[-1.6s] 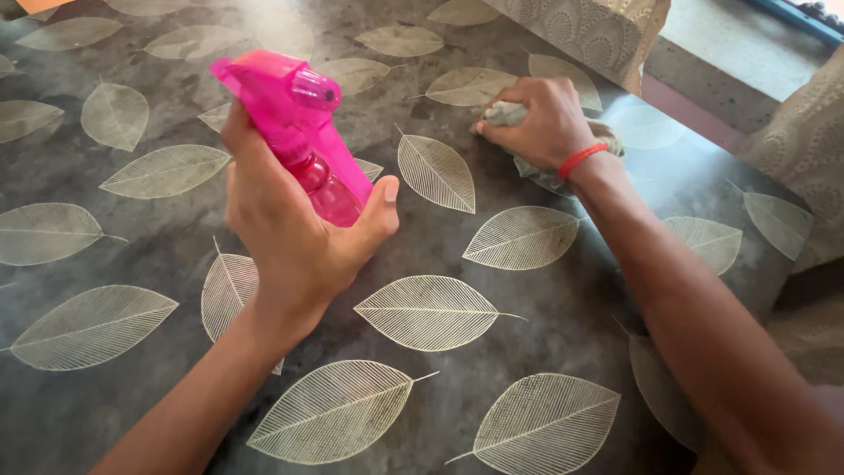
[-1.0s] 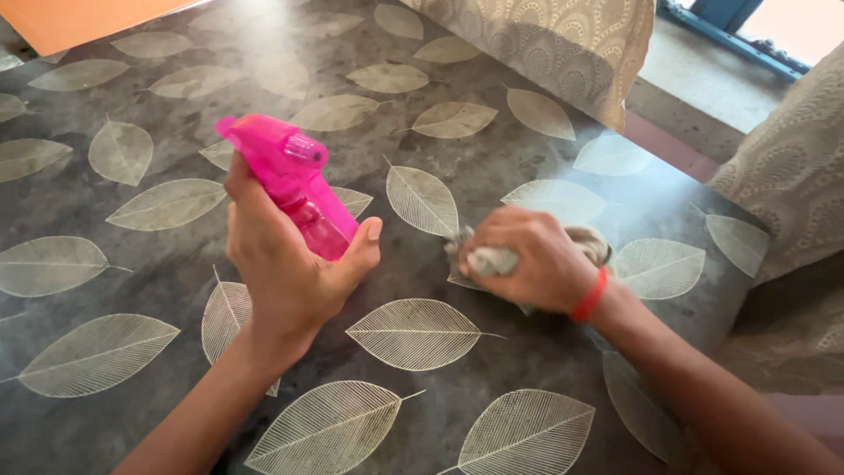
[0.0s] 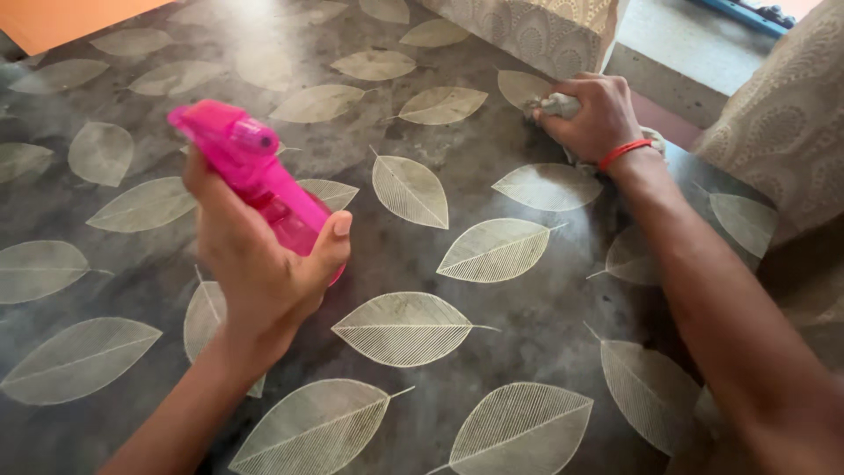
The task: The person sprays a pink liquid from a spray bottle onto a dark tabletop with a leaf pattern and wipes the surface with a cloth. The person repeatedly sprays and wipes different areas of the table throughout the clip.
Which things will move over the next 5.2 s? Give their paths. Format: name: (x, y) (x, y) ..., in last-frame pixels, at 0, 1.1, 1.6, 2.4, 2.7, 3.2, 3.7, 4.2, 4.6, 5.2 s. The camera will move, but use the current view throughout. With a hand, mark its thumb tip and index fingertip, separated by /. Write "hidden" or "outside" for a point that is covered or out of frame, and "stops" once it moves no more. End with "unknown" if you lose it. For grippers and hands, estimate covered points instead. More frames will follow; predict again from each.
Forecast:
pink spray bottle: (266, 190) (370, 185) (478, 189) (469, 204) (467, 212) (476, 154) (463, 153) (473, 157) (470, 163) (470, 165)
gray cloth: (587, 125) (686, 157) (686, 155) (687, 156) (685, 154) (690, 161) (682, 282) (710, 228) (701, 317) (660, 296)
left hand: (347, 214)/(212, 144) (462, 218)/(379, 143) (543, 202)/(550, 121) (539, 247)/(531, 167) (535, 247)/(540, 176) (552, 172)/(479, 128) (535, 176)/(444, 113) (546, 181)/(451, 114) (550, 186)/(455, 110) (557, 184)/(450, 119)
right hand: (536, 114)/(549, 97) (656, 119)/(660, 116) (683, 96)/(676, 102) (680, 100)/(674, 107) (678, 98)/(671, 106) (659, 120)/(662, 118) (632, 289)/(635, 269) (646, 227)/(663, 212) (643, 310)/(649, 290) (593, 291)/(594, 272)

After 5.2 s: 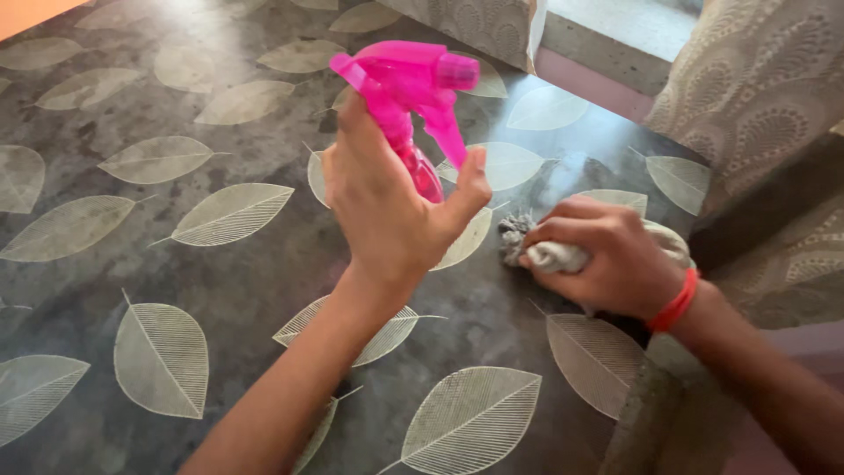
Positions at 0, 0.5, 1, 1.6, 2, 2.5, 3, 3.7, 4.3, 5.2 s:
gray cloth: (584, 255) (548, 232) (628, 143) (597, 212) (663, 205) (680, 128) (660, 182) (634, 151) (612, 140) (603, 137)
right hand: (527, 257)/(526, 240) (490, 238)/(493, 224) (584, 132)/(602, 127) (536, 210)/(546, 196) (613, 203)/(627, 187) (645, 112)/(669, 104) (626, 177)/(643, 161) (585, 135)/(599, 119) (568, 126)/(583, 108) (540, 115)/(556, 101)

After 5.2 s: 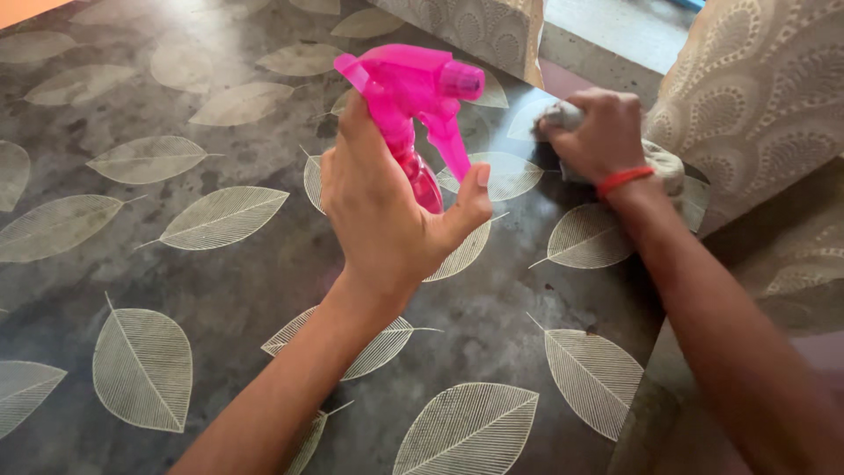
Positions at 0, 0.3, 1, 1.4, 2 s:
pink spray bottle: (402, 142) (401, 142) (397, 145) (401, 137) (317, 173)
gray cloth: (600, 145) (582, 157) (553, 163) (591, 137) (592, 142)
left hand: (490, 170)/(377, 92) (490, 171)/(374, 87) (484, 173)/(374, 87) (494, 169)/(387, 81) (400, 161)/(360, 79)
right hand: (537, 122)/(552, 109) (522, 156)/(527, 134) (498, 164)/(496, 148) (528, 109)/(543, 92) (532, 103)/(547, 91)

